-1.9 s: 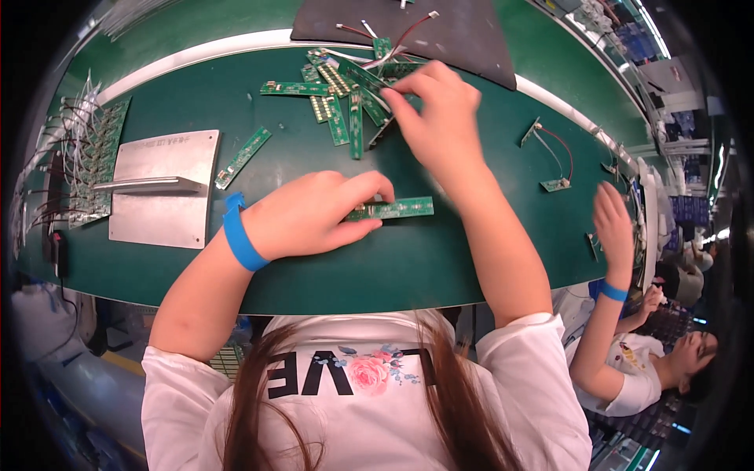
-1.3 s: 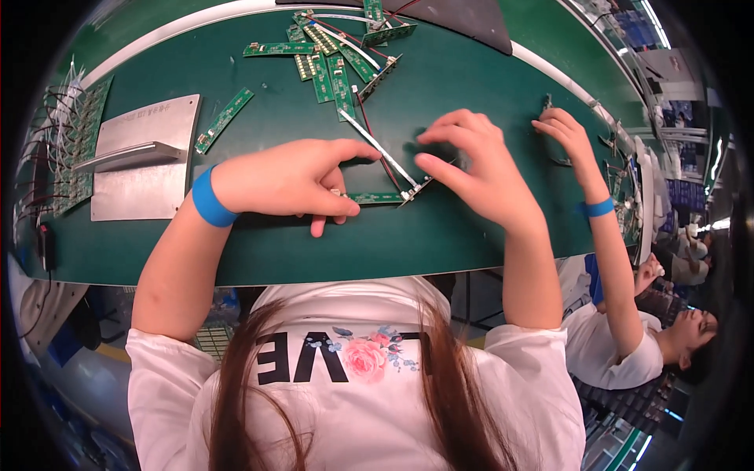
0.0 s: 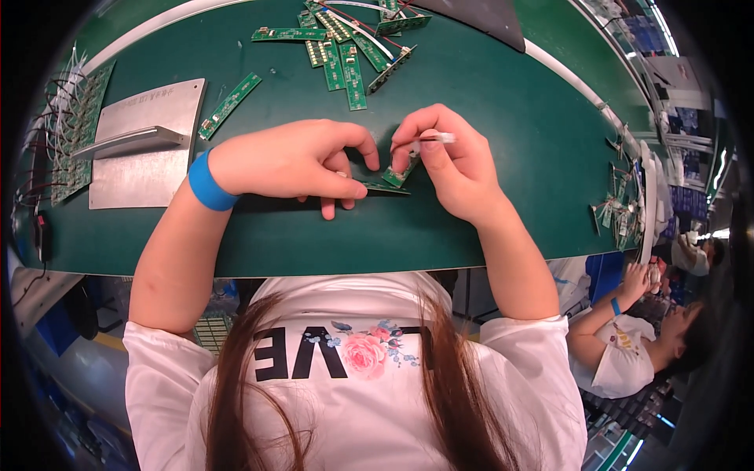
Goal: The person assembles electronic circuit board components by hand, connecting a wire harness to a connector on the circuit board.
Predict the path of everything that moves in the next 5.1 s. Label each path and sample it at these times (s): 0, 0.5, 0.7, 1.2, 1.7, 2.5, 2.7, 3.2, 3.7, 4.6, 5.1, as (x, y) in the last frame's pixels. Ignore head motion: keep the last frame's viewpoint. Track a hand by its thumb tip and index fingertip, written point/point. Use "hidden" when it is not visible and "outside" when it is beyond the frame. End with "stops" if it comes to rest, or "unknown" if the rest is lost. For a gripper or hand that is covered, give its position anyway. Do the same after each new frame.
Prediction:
long green circuit board with white socket: (371, 188) (372, 185) (372, 188) (384, 161) (366, 105) (391, 85) (354, 52) (388, 106) (400, 139) (393, 139) (388, 131)
small circuit board with ribbon cable and red-black wire: (401, 170) (465, 119) (522, 94) (487, 114) (447, 138) (377, 229) (388, 158) (404, 120) (447, 137) (443, 142) (442, 130)
left hand: (363, 192)/(368, 171) (360, 194)/(365, 175) (361, 196)/(365, 178) (375, 173)/(377, 165) (357, 121)/(359, 102) (376, 98)/(382, 74) (347, 72)/(355, 45) (374, 122)/(387, 96) (376, 134)/(389, 122) (376, 133)/(395, 122) (387, 132)/(396, 124)
right hand: (414, 132)/(399, 141) (535, 80)/(516, 84) (531, 99)/(528, 99) (410, 134)/(394, 109) (497, 105)/(465, 86) (420, 165)/(396, 131) (477, 114)/(461, 90) (426, 117)/(426, 112) (428, 135)/(430, 132) (417, 144)/(421, 142) (407, 141)/(413, 139)

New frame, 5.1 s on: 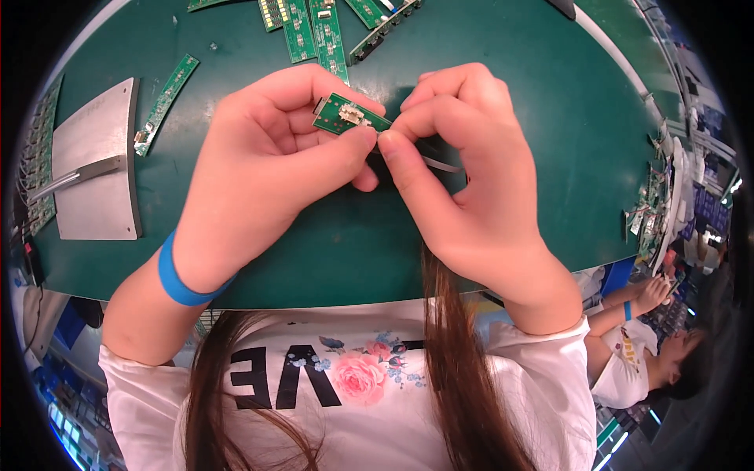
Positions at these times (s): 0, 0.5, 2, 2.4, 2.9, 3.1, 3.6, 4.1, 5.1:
long green circuit board with white socket: (371, 122) (352, 98) (362, 108) (357, 121) (591, 102) (604, 110) (604, 110) (604, 110) hidden
small circuit board with ribbon cable and red-black wire: (459, 147) (456, 130) hidden hidden (596, 169) (603, 175) (641, 208) (641, 208) hidden
long green circuit board with white socket: (166, 104) (166, 104) (166, 104) (166, 104) (178, 85) (217, 81) (420, 114) (394, 162) (388, 130)
left hand: (363, 132)/(382, 114) (335, 96)/(348, 76) (340, 138)/(368, 78) (362, 144)/(378, 102) (174, 125)/(161, 91) (180, 121)/(176, 108) (351, 149)/(372, 94) (337, 210)/(350, 195) (342, 171)/(363, 119)
right hand: (400, 140)/(409, 138) (501, 219)/(465, 200) (417, 146)/(401, 110) (401, 127)/(395, 116) (606, 96)/(603, 94) (612, 88)/(637, 83) (417, 93)/(383, 88) (373, 142)/(367, 146) outside

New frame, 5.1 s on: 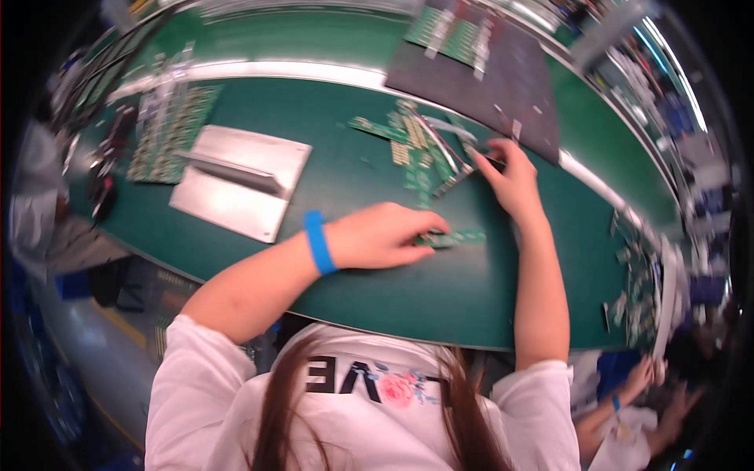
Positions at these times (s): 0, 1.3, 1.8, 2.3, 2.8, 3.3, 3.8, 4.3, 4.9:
long green circuit board with white socket: (450, 239) (442, 253) (442, 250) (442, 222) (437, 218) (435, 226) stops
small circuit board with ribbon cable and red-black wire: (485, 159) (478, 264) (478, 261) (465, 254) (459, 253) stops
left hand: (426, 254)/(440, 230) (422, 261)/(435, 245) (422, 261)/(434, 244) (424, 229)/(433, 209) (413, 213)/(426, 206) (415, 219)/(431, 213) (417, 221)/(432, 213) unknown
right hand: (481, 155)/(492, 147) (456, 216)/(459, 216) (459, 222)/(451, 214) (473, 234)/(471, 227) (461, 234)/(465, 231) (460, 238)/(463, 234) stops

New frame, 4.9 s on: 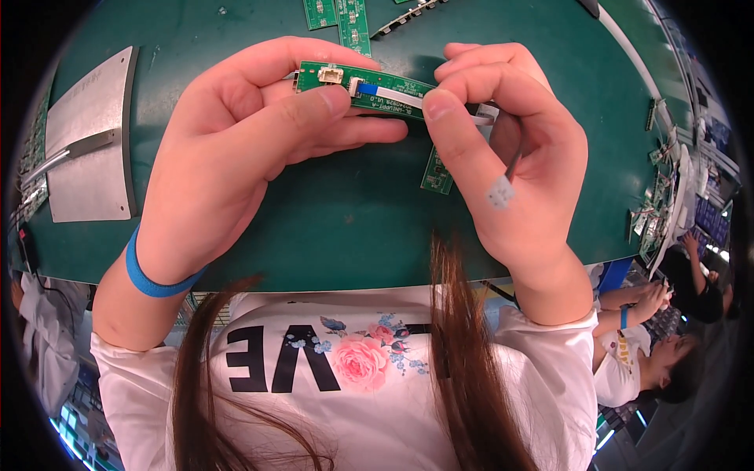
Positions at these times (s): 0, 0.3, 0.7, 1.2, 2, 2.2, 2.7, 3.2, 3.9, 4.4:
long green circuit board with white socket: (378, 92) (376, 96) (377, 96) (385, 100) (393, 109) (395, 114) (414, 102) (290, 27) (312, 67) (353, 92)
small circuit board with ribbon cable and red-black wire: (438, 167) (437, 170) (439, 170) (441, 172) (456, 136) (455, 145) (470, 181) (445, 208) (407, 214) (427, 202)
left hand: (323, 87)/(364, 64) (321, 93)/(365, 65) (323, 91)/(367, 65) (326, 89)/(369, 62) (348, 101)/(379, 70) (346, 100)/(373, 69) (359, 89)/(380, 49) (325, 44)/(352, 14) (328, 97)/(367, 14) (332, 117)/(374, 56)
right hand: (434, 113)/(436, 98) (429, 120)/(429, 105) (437, 112)/(438, 102) (429, 110)/(426, 97) (405, 115)/(416, 103) (398, 118)/(411, 105) (546, 42)/(470, 26) (505, 128)/(447, 23) (395, 91)/(398, 71) (420, 99)/(425, 82)

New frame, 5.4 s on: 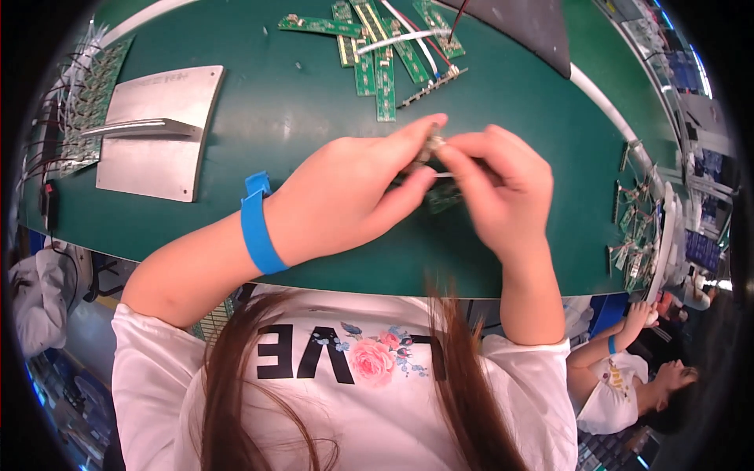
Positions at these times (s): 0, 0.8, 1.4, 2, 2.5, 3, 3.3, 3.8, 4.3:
long green circuit board with white socket: (426, 148) (606, 126) (606, 126) hidden hidden hidden hidden hidden hidden
small circuit board with ribbon cable and red-black wire: (444, 195) (614, 183) (614, 183) hidden hidden hidden hidden hidden hidden
long green circuit board with white socket: (319, 25) (318, 35) (452, 133) (429, 168) (424, 170) (427, 177) (426, 177) (431, 169) (394, 91)
small circuit board with ribbon cable and red-black wire: (439, 28) (439, 28) (439, 28) (439, 28) (439, 14) (468, 33) (485, 47) (515, 72) (502, 147)
left hand: (406, 172)/(428, 121) (298, 38)/(306, 18) (397, 155)/(418, 128) (388, 187)/(403, 155) (382, 189)/(398, 162) (384, 194)/(400, 170) (386, 192)/(402, 168) (386, 190)/(405, 163) (366, 114)/(366, 82)
right hand: (454, 150)/(458, 148) (519, 106)/(540, 85) (459, 114)/(443, 102) (437, 46)/(446, 40) (442, 52)/(427, 36) (407, 24)/(417, 14) (383, 41)/(392, 30) (576, 40)/(559, 45) (524, 123)/(525, 115)

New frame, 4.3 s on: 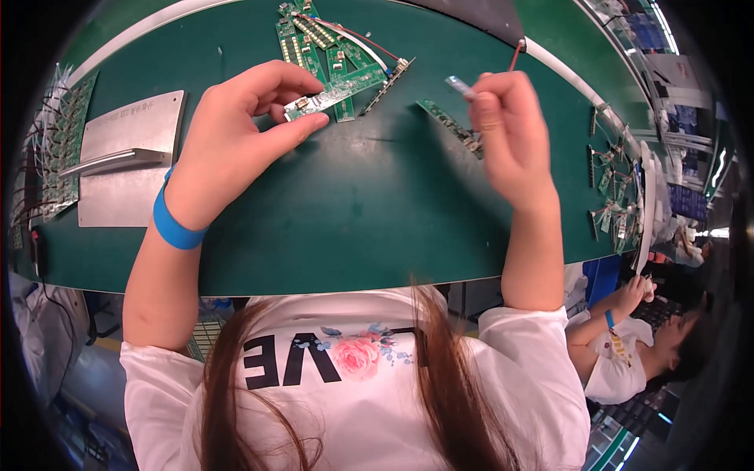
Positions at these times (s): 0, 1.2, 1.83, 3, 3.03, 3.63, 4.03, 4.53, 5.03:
long green circuit board with white socket: (336, 93) (361, 134) (356, 139) (360, 144) (360, 143) (363, 146) (357, 139) (345, 125) (308, 94)
small circuit board with ribbon cable and red-black wire: (451, 127) (377, 120) (376, 126) (378, 128) (377, 127) (382, 130) (379, 124) (392, 139) (379, 204)
left hand: (314, 120)/(310, 89) (328, 136)/(348, 122) (329, 136)/(357, 124) (335, 142)/(359, 132) (335, 142)/(359, 132) (340, 143)/(364, 132) (348, 144)/(363, 131) (333, 126)/(345, 109) (321, 104)/(332, 79)
right hand: (470, 100)/(471, 92) (399, 154)/(397, 150) (378, 157)/(379, 153) (381, 159)/(381, 156) (380, 158)/(381, 155) (379, 157)/(381, 157) (381, 153)/(382, 150) (451, 82)/(486, 66) (395, 118)/(358, 109)

